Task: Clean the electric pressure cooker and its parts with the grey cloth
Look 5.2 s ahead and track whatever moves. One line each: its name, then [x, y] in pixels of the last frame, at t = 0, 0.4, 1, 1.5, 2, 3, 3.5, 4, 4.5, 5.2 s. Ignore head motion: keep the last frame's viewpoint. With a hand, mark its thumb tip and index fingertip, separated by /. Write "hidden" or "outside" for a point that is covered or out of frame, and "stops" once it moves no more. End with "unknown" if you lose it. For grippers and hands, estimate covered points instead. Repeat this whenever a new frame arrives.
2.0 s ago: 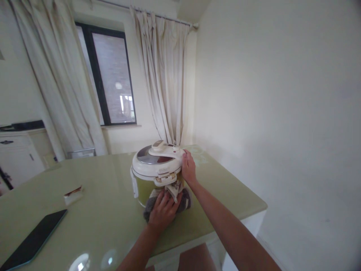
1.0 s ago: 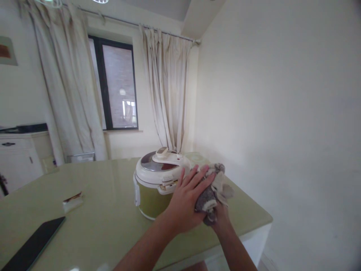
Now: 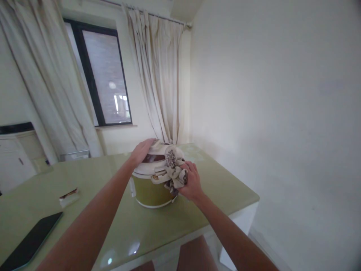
grey cloth: [175, 172] [165, 164] [185, 202] [184, 143] [162, 158] [182, 180] [179, 184] [178, 181] [163, 194] [162, 199]
left hand: [153, 140]/[158, 142] [154, 141]/[158, 142] [155, 142]/[158, 142] [154, 143]/[157, 142] [150, 143]/[156, 141] [150, 147]/[156, 141] stops
right hand: [175, 182]/[176, 171] [172, 178]/[165, 162] [181, 185]/[176, 179] [187, 142]/[186, 137] [163, 167]/[164, 155] [179, 177]/[181, 173] [178, 182]/[178, 178] [175, 179]/[171, 175] [160, 199]/[161, 184] [135, 201]/[131, 193]

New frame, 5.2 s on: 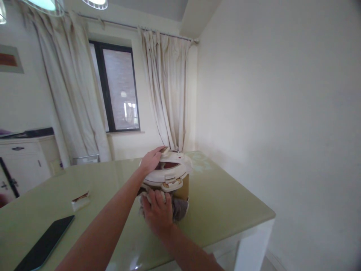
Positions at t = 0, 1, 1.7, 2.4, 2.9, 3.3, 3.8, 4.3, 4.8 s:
grey cloth: [169, 205] [189, 174] [172, 161] [187, 159] [187, 175] [182, 169] [175, 211] [148, 203] [187, 194]
right hand: [143, 206]/[139, 198] [189, 159]/[190, 158] [167, 164]/[170, 157] [183, 146]/[181, 147] [183, 166]/[184, 161] [174, 156]/[173, 154] [186, 195]/[185, 188] [144, 218]/[140, 212] [193, 172]/[190, 169]

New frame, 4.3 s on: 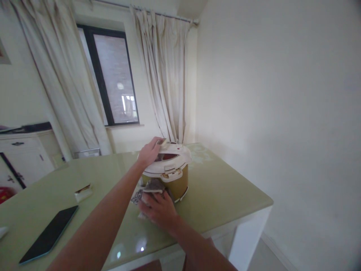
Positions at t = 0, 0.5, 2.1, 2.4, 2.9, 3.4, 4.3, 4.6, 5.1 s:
grey cloth: [149, 194] [187, 184] [170, 152] [167, 153] [185, 187] [182, 163] [161, 168] [178, 168] [185, 191]
right hand: [145, 207]/[142, 202] [192, 163]/[190, 161] [170, 156]/[163, 153] [166, 154]/[162, 153] [186, 180]/[185, 168] [169, 159]/[167, 158] [145, 165]/[147, 161] [166, 164]/[166, 158] [190, 170]/[186, 171]

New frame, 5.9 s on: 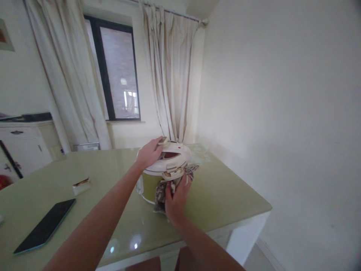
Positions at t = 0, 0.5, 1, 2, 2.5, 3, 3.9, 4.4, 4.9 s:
grey cloth: [170, 188] [155, 194] [172, 193] [149, 192] [156, 165] [143, 177] [165, 165] [177, 184] [165, 182]
electric pressure cooker: [162, 172] [162, 172] [162, 172] [156, 170] [156, 171] [153, 181] [163, 175] [164, 171] [165, 167]
left hand: [161, 146]/[162, 136] [160, 147]/[161, 138] [166, 144]/[164, 137] [139, 138]/[141, 137] unknown
right hand: [172, 183]/[184, 171] [143, 203]/[138, 194] [173, 188]/[175, 175] [142, 195]/[136, 188] [141, 155]/[144, 154] [122, 169]/[120, 167] [139, 182]/[142, 176] [167, 194]/[165, 181] [151, 193]/[148, 186]

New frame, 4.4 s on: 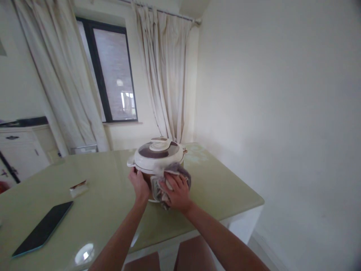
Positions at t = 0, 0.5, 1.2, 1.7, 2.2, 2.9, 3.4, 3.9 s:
grey cloth: [172, 183] [160, 181] [166, 189] [157, 162] [143, 158] [181, 160] [173, 163] [185, 160]
right hand: [162, 193]/[159, 180] [146, 193]/[143, 186] [155, 205]/[152, 207] [136, 157]/[142, 153] [127, 155]/[133, 151] [172, 141]/[174, 145] [165, 152]/[168, 150] [176, 139]/[179, 143]

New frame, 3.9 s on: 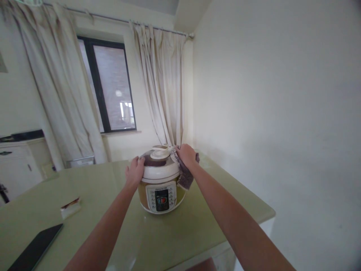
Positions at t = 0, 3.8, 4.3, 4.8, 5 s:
grey cloth: [186, 170] [187, 181] [164, 172] [161, 170] [151, 161]
left hand: [142, 159]/[141, 156] [151, 158]/[153, 154] unknown
right hand: [175, 148]/[179, 152] [189, 158]/[190, 157] [143, 171]/[145, 165] [145, 149]/[141, 143] [156, 144]/[153, 146]

